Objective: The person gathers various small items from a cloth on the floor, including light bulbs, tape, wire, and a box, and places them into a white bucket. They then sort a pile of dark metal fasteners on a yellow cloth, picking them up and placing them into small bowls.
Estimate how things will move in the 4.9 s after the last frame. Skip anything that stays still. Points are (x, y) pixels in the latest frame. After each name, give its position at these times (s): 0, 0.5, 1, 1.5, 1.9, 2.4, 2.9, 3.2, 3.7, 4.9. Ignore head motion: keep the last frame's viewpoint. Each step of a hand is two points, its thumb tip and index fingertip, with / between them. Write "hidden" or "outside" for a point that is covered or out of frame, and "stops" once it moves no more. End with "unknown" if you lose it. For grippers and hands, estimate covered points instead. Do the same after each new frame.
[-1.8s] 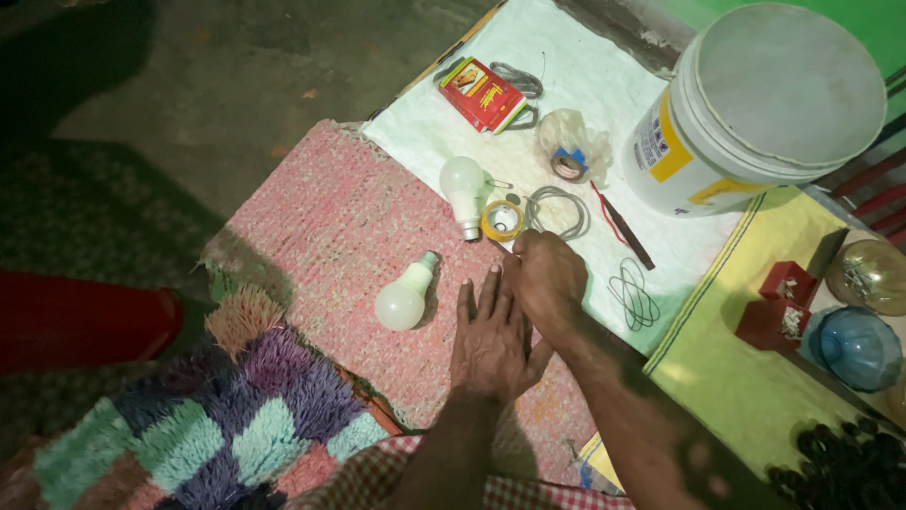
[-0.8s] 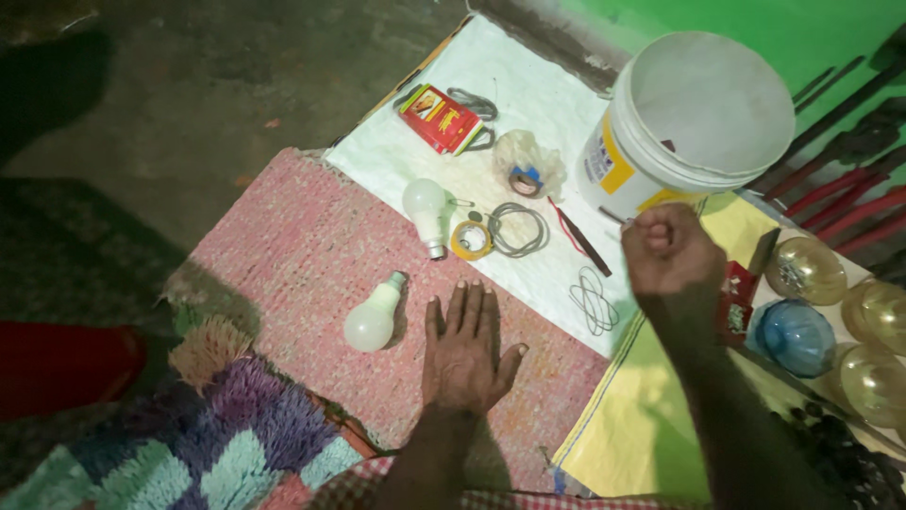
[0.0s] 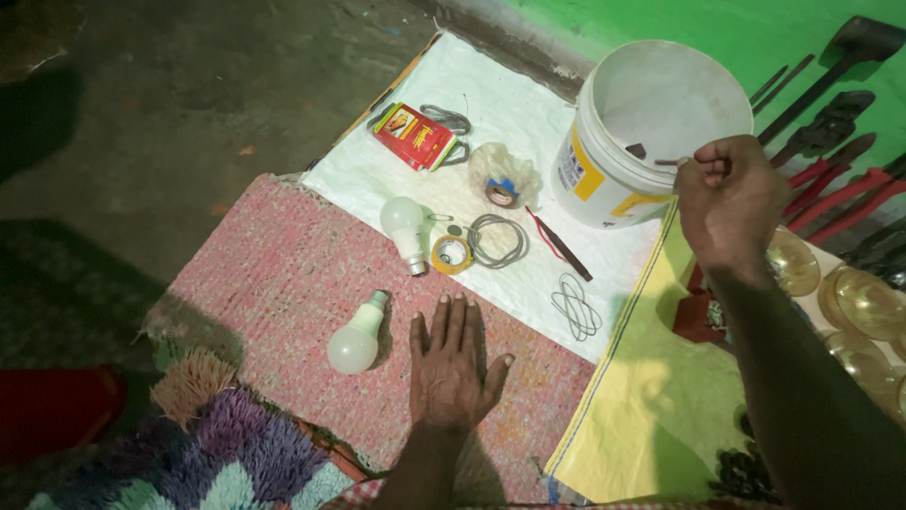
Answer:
thin looped black wire: (576, 307) (576, 307) (576, 307) (576, 307) (562, 296) (607, 234) (661, 132) (659, 124) hidden hidden
right hand: (691, 162)/(699, 160) (678, 166)/(688, 162) (587, 258)/(597, 247) (557, 323)/(572, 291) (558, 319)/(569, 288) (594, 246)/(608, 213) (656, 156)/(676, 129) (655, 141)/(674, 119) (662, 142)/(668, 125) (580, 276)/(588, 266)

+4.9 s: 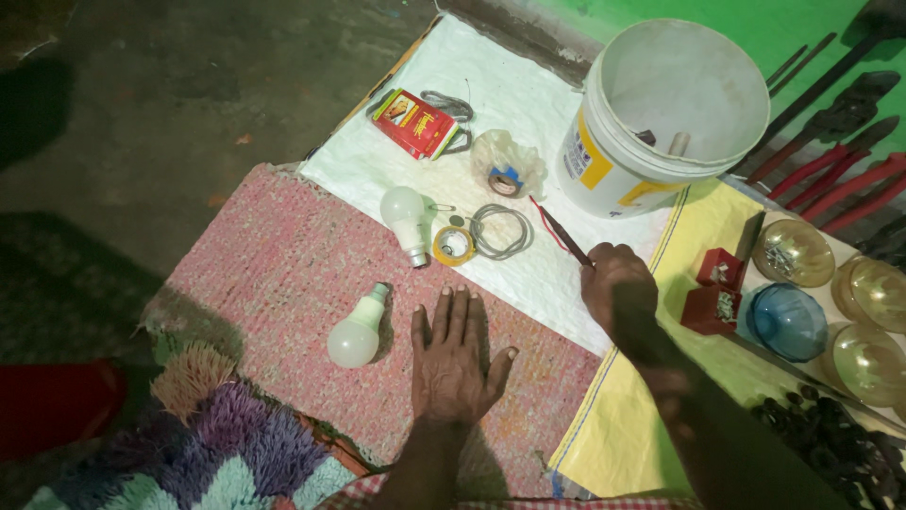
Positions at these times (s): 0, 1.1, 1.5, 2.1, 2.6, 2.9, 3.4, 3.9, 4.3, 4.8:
dark flat metal tool: (566, 238) (692, 151) (692, 152) hidden hidden hidden hidden hidden hidden hidden
coiled grey wire: (500, 231) (500, 231) (500, 231) (500, 231) (500, 231) (500, 231) (500, 231) (499, 239) (505, 253) (505, 253)
right hand: (586, 268)/(594, 258) (757, 166)/(757, 166) (721, 146)/(725, 139) (696, 153)/(704, 135) (711, 158)/(718, 144) (672, 173)/(676, 172) (521, 274)/(520, 251) (502, 276)/(500, 257) (512, 236)/(518, 216) (508, 200)/(511, 164)

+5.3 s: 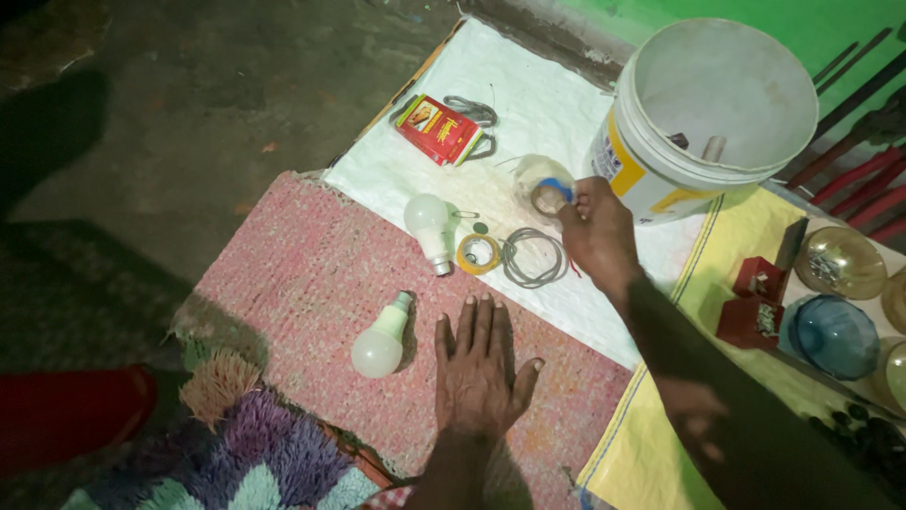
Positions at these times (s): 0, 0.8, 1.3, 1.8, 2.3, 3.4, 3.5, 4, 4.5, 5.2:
plastic bag with blue tape roll: (545, 187) (614, 259) (621, 255) (629, 253) (638, 262) (726, 159) (754, 111) (720, 104) (679, 120) (679, 120)
right hand: (560, 204)/(572, 196) (665, 260)/(650, 257) (639, 257)/(658, 223) (653, 267)/(661, 243) (662, 266)/(656, 251) (785, 138)/(756, 128) (818, 93)/(790, 86) (746, 82)/(738, 75) (744, 96)/(740, 71) (562, 288)/(552, 263)

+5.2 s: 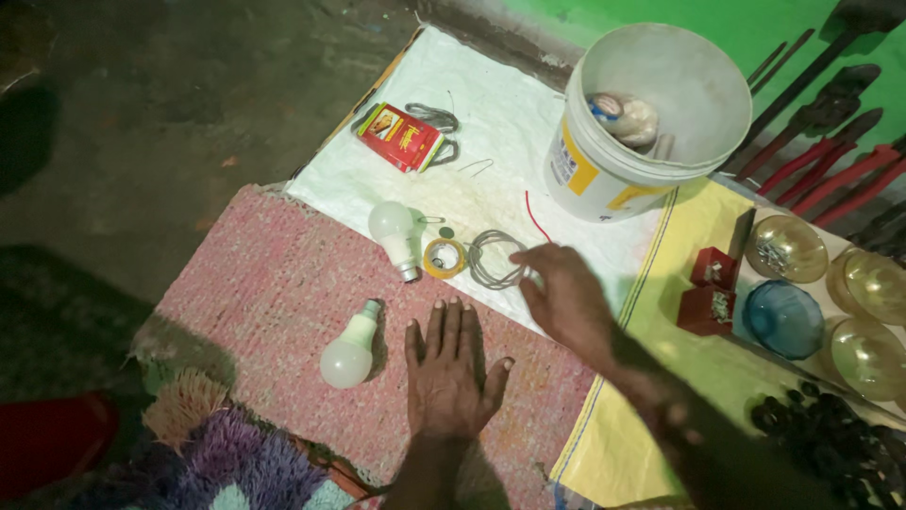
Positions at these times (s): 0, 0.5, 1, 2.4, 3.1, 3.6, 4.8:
coiled grey wire: (495, 259) (497, 268) (512, 252) hidden hidden hidden hidden
yellow tape roll: (444, 258) (444, 258) (444, 258) (444, 258) (444, 258) (438, 260) (639, 149)
right hand: (526, 283)/(515, 259) (508, 299)/(502, 290) (539, 274)/(531, 266) (676, 129)/(680, 114) (543, 242)/(545, 214) (452, 292)/(441, 254) (625, 183)/(643, 159)

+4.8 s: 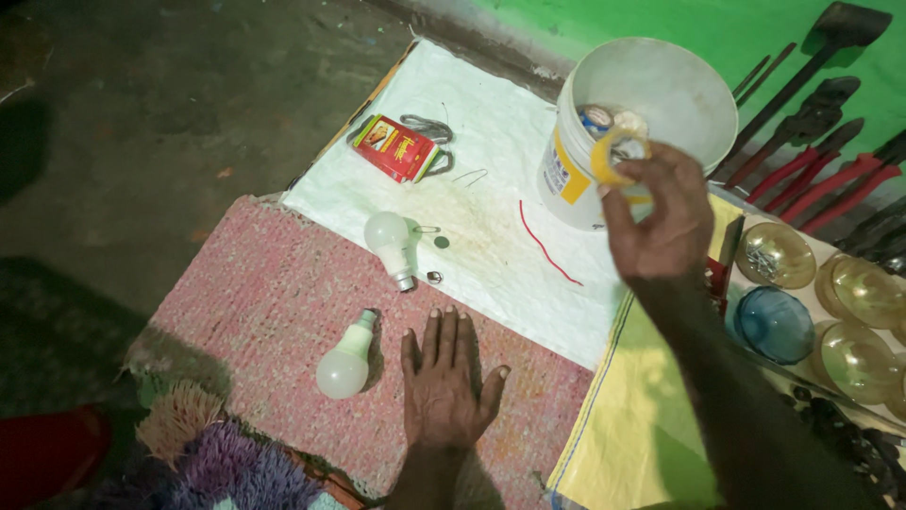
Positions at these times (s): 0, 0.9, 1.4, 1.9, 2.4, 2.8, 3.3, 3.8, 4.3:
small metal clip: (435, 276) (435, 276) (435, 276) (429, 276) (450, 266) (471, 267) (565, 208) (657, 143) hidden
right hand: (609, 190)/(626, 166) (628, 171)/(642, 147) (473, 267)/(468, 254) (436, 285)/(429, 274) (452, 267)/(453, 259) (475, 269)/(468, 259) (566, 212)/(563, 193) (670, 144)/(672, 116) (621, 159)/(618, 139)

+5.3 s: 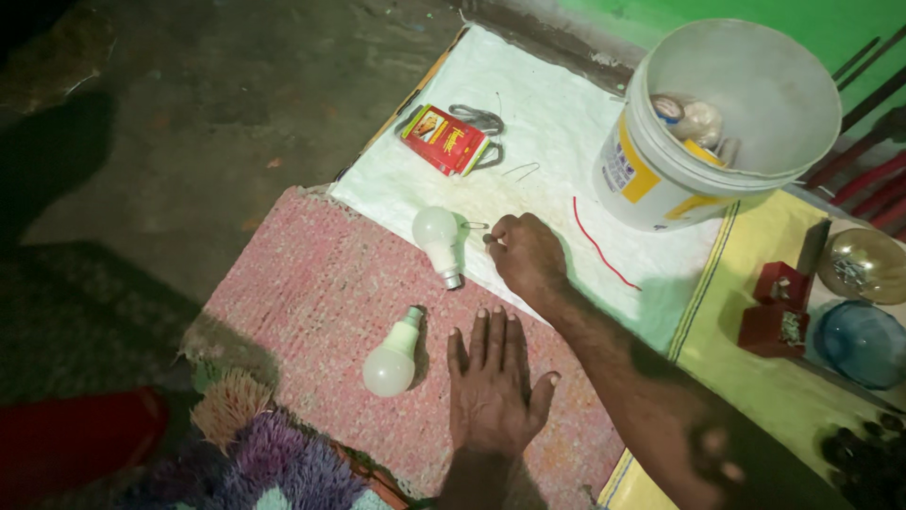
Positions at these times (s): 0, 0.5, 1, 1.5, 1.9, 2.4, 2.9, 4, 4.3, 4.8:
right hand: (492, 244)/(498, 239) (489, 242)/(496, 234) (484, 237)/(493, 232) (489, 230)/(492, 230) (489, 226)/(494, 225) (497, 229)/(506, 225) (598, 206)/(599, 198) (637, 178)/(635, 167) (552, 203)/(547, 186) (544, 206)/(522, 191)

